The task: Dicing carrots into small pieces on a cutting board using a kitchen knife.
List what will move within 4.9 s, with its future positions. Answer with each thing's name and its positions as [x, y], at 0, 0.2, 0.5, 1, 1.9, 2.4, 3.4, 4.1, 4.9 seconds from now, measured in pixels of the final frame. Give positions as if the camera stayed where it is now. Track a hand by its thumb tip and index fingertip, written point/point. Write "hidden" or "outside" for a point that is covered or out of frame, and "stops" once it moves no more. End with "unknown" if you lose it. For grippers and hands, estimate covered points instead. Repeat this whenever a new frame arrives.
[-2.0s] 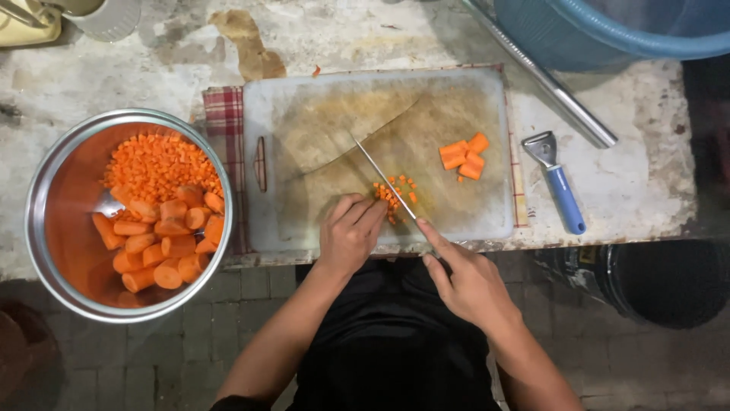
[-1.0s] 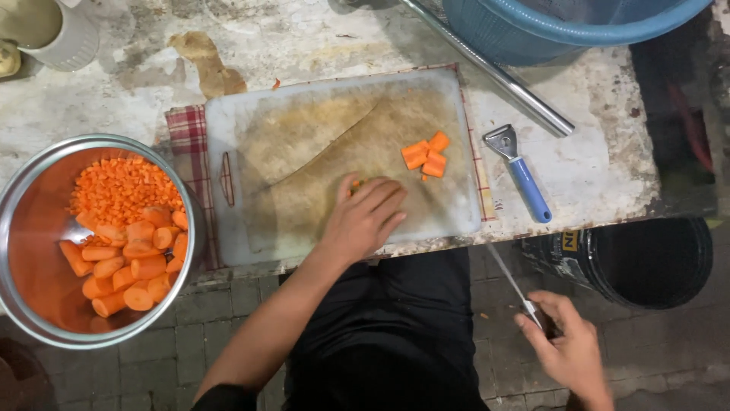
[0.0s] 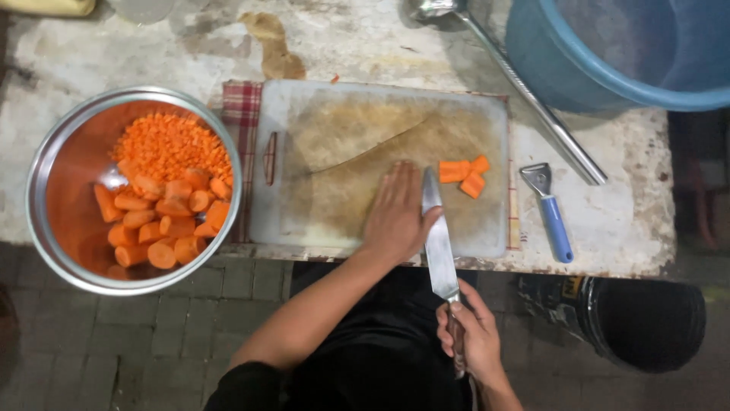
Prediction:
kitchen knife: [443, 268] [428, 262] [412, 257] [329, 249] [538, 234] [541, 268] [446, 288] [420, 286] [454, 234]
stack of carrot slices: [454, 171] [454, 171] [454, 171] [454, 171] [454, 171] [461, 167] [388, 182] [382, 179] [382, 179]
left hand: [442, 208]/[416, 168] [453, 203]/[429, 163] [437, 190]/[424, 158] [295, 164]/[242, 131] [258, 128]/[243, 170] [456, 179]/[467, 154] [390, 204]/[386, 177] [373, 214]/[372, 210] [253, 189]/[248, 209]
right hand: [454, 304]/[451, 277] [431, 286]/[438, 260] [405, 271]/[407, 251] [328, 277]/[333, 236] [517, 282]/[526, 257] [519, 308]/[537, 282] [468, 317]/[459, 287] [440, 316]/[430, 287] [459, 285]/[470, 250]

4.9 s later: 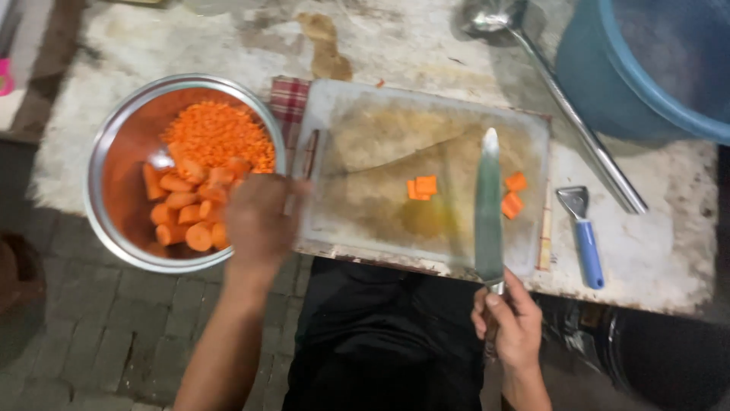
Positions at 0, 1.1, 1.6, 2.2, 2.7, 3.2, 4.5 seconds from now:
kitchen knife: [489, 249] [464, 266] [464, 263] [470, 280] [470, 271] [475, 265] [460, 226]
stack of carrot slices: [422, 187] [427, 191] [426, 191] [434, 219] [437, 216] [444, 216] [442, 213]
left hand: [305, 183]/[297, 201] [409, 186]/[440, 176] [424, 205]/[432, 181] [433, 229]/[438, 209] [439, 227]/[441, 207] [447, 228]/[450, 210] [440, 227]/[442, 221]
right hand: [489, 300]/[504, 267] [469, 300]/[473, 267] [470, 305]/[475, 270] [481, 323]/[480, 289] [478, 315]/[480, 282] [478, 319]/[488, 278] [466, 273]/[470, 234]

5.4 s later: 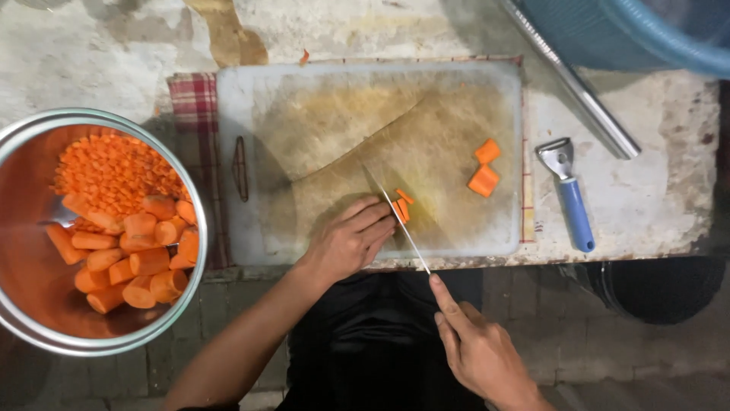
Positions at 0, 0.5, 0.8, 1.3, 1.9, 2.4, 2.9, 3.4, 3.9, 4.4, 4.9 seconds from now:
kitchen knife: [420, 258] [397, 210] [412, 233] [412, 251] [396, 210] [411, 247] [402, 229] [424, 233] [464, 233] [441, 248] [429, 272]
left hand: [393, 225]/[397, 222] [392, 228]/[399, 223] [397, 240]/[396, 233] [394, 235]/[396, 231] [392, 230]/[396, 227] [389, 234]/[391, 231] [384, 227]/[390, 222] [384, 230]/[389, 226] [386, 236]/[396, 186] [390, 232]/[396, 213] [373, 229]/[382, 206]
right hand: [438, 325]/[436, 279] [417, 269]/[410, 230] [430, 294]/[428, 251] [433, 309]/[425, 268] [421, 269]/[414, 230] [433, 301]/[428, 259] [426, 289]/[421, 246] [444, 279]/[444, 244] [471, 281]/[481, 245] [452, 298]/[456, 260] [442, 335]/[446, 292]

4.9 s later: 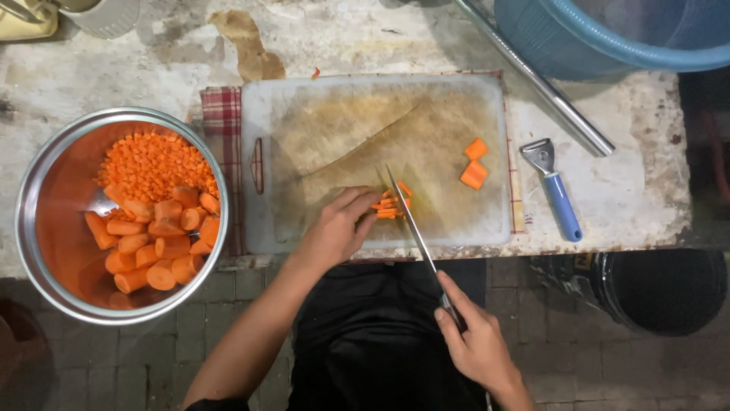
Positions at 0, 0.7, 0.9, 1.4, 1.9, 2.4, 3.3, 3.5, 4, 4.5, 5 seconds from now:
kitchen knife: [427, 257] [449, 274] [435, 273] [434, 257] [428, 254] [455, 246] [466, 241] [468, 240] [449, 261] [435, 256] [421, 250]
left hand: [375, 216]/[382, 195] [394, 223]/[392, 193] [394, 221]/[394, 199] [385, 234]/[378, 207] [391, 230]/[386, 203] [388, 218]/[399, 201] [423, 212]/[431, 202] [421, 209]/[410, 217] [401, 188]/[405, 195] [383, 232]/[393, 196] [394, 228]/[396, 203]
right hand: [441, 315]/[443, 275] [461, 337]/[465, 297] [452, 338]/[454, 298] [445, 316]/[447, 278] [442, 314]/[442, 275] [465, 305]/[472, 269] [472, 298]/[480, 262] [476, 300]/[486, 264] [457, 308]/[464, 270] [441, 306]/[448, 266] [431, 306]/[434, 264]

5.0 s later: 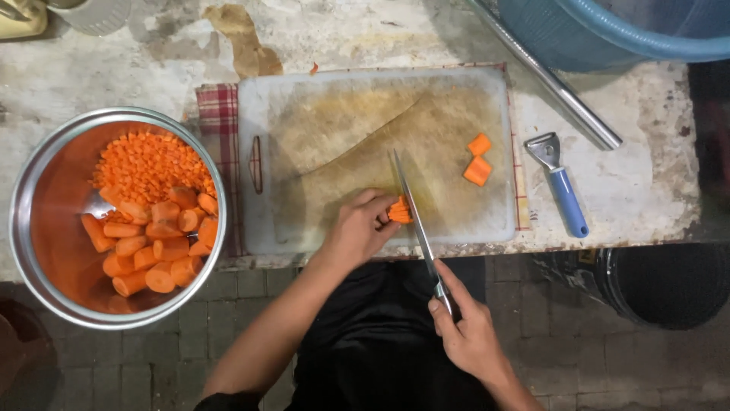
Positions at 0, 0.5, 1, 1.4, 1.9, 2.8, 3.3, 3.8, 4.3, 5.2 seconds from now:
kitchen knife: [425, 245] [427, 254] [429, 244] [422, 242] [417, 237] [403, 215] [399, 198] [395, 205] stops
left hand: [397, 223]/[400, 198] [405, 227]/[398, 218] [402, 225]/[397, 220] [402, 222]/[399, 216] [400, 218]/[399, 215] [396, 219]/[393, 222] stops
right hand: [435, 302]/[438, 260] [436, 305]/[438, 266] [440, 298]/[441, 260] [439, 300]/[438, 259] [436, 297]/[433, 256] [424, 265]/[414, 220] [421, 256]/[415, 218] [416, 258]/[404, 209] [414, 255]/[405, 214] [414, 261]/[406, 214]

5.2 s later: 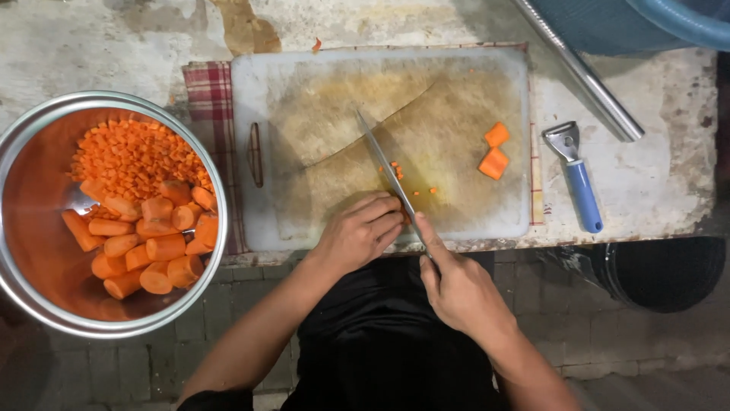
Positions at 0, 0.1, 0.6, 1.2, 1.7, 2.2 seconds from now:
stack of carrot slices: [404, 208] [402, 204] [410, 228] [398, 183] [420, 204] [408, 214]
right hand: [427, 264]/[419, 213] [423, 261]/[417, 212] [422, 253]/[411, 199] [418, 260]/[412, 209] [411, 249]/[407, 202] [428, 246]/[442, 216]

